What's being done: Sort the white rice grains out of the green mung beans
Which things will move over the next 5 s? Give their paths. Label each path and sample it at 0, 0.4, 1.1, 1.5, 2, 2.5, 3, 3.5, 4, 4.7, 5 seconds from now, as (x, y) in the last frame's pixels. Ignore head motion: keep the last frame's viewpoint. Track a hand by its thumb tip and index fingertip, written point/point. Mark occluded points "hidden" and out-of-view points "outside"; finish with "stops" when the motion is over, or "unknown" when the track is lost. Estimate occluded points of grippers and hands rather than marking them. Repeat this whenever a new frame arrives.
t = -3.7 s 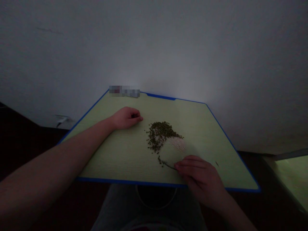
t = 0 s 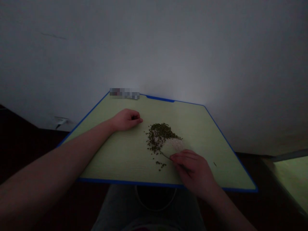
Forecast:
clear plastic protractor: (167, 157) (169, 158) (166, 165) (165, 164) (165, 163) (171, 157) (169, 157) (168, 158) (166, 160) (162, 163) (162, 164)
right hand: (177, 163)/(169, 161) (180, 165)/(171, 164) (177, 172)/(168, 170) (176, 171)/(167, 168) (174, 173)/(163, 167) (178, 168)/(170, 162) (176, 164)/(167, 162) (176, 165)/(169, 163) (175, 166)/(168, 164) (170, 168)/(161, 166) (170, 171)/(161, 168)

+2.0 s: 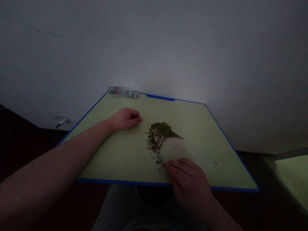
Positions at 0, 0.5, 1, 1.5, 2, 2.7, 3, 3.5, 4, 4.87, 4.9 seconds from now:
clear plastic protractor: (165, 163) (171, 157) (169, 157) (168, 158) (166, 160) (162, 163) (162, 164) (163, 161) (163, 162) (160, 167) (160, 167)
right hand: (174, 173)/(163, 167) (179, 169)/(170, 162) (176, 164)/(168, 162) (177, 165)/(169, 164) (175, 166)/(168, 164) (171, 169)/(161, 166) (170, 172)/(161, 168) (173, 168)/(164, 166) (173, 170)/(163, 168) (171, 176)/(159, 173) (170, 176)/(159, 173)

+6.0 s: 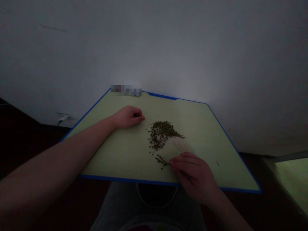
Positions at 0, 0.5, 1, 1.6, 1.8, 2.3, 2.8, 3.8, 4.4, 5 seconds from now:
clear plastic protractor: (166, 162) (165, 162) (164, 161) (167, 157) (171, 152) (174, 153) (174, 148) (173, 151) (168, 157) (174, 151)
right hand: (176, 167)/(168, 166) (175, 167)/(167, 165) (171, 169)/(163, 165) (174, 168)/(166, 163) (178, 163)/(171, 158) (180, 163)/(173, 158) (181, 154)/(174, 152) (180, 158)/(174, 156) (175, 167)/(167, 162) (182, 157)/(175, 156)

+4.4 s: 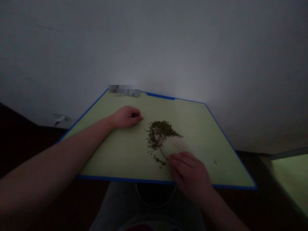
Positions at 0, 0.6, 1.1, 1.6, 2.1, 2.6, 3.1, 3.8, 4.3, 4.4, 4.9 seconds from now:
clear plastic protractor: (166, 156) (172, 150) (170, 155) (170, 155) (170, 151) (170, 150) (168, 154) (163, 158) (161, 152) (160, 151) (150, 152)
right hand: (173, 165)/(165, 160) (179, 155)/(173, 155) (178, 162)/(170, 160) (177, 160)/(170, 159) (178, 159)/(170, 156) (177, 156)/(170, 155) (177, 160)/(169, 158) (169, 162)/(162, 161) (168, 157)/(161, 156) (166, 156)/(160, 154) (157, 152)/(150, 150)

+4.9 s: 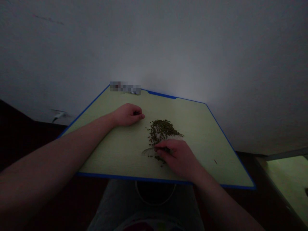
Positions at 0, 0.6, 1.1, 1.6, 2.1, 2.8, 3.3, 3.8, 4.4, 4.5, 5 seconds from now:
clear plastic protractor: (152, 151) (169, 153) (168, 163) (171, 172) (160, 154) (152, 167) (159, 169) (168, 170) (177, 151) (176, 150) (171, 150)
small cluster of green mung beans: (159, 158) (159, 158) (160, 171) (155, 171) (155, 171) (153, 177) hidden hidden hidden hidden hidden
right hand: (159, 150)/(152, 148) (177, 155)/(172, 147) (177, 162)/(170, 154) (181, 172)/(173, 164) (168, 153)/(163, 145) (160, 163)/(152, 156) (167, 168)/(159, 158) (177, 171)/(170, 162) (184, 157)/(178, 152) (182, 156)/(177, 152) (178, 155)/(169, 150)

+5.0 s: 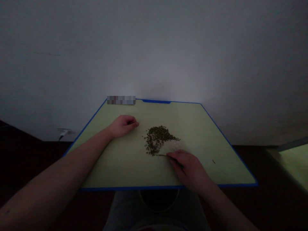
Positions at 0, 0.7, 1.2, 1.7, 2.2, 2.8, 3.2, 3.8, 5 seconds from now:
clear plastic protractor: (166, 156) (162, 155) (161, 156) (158, 157) (155, 168) (159, 183) (162, 186) (150, 166) (162, 157)
right hand: (173, 161)/(165, 156) (168, 159)/(161, 155) (167, 160)/(161, 154) (163, 159)/(156, 156) (162, 168)/(155, 169) (166, 184)/(158, 184) (169, 186)/(161, 186) (157, 175)/(148, 168) (170, 169)/(161, 161)

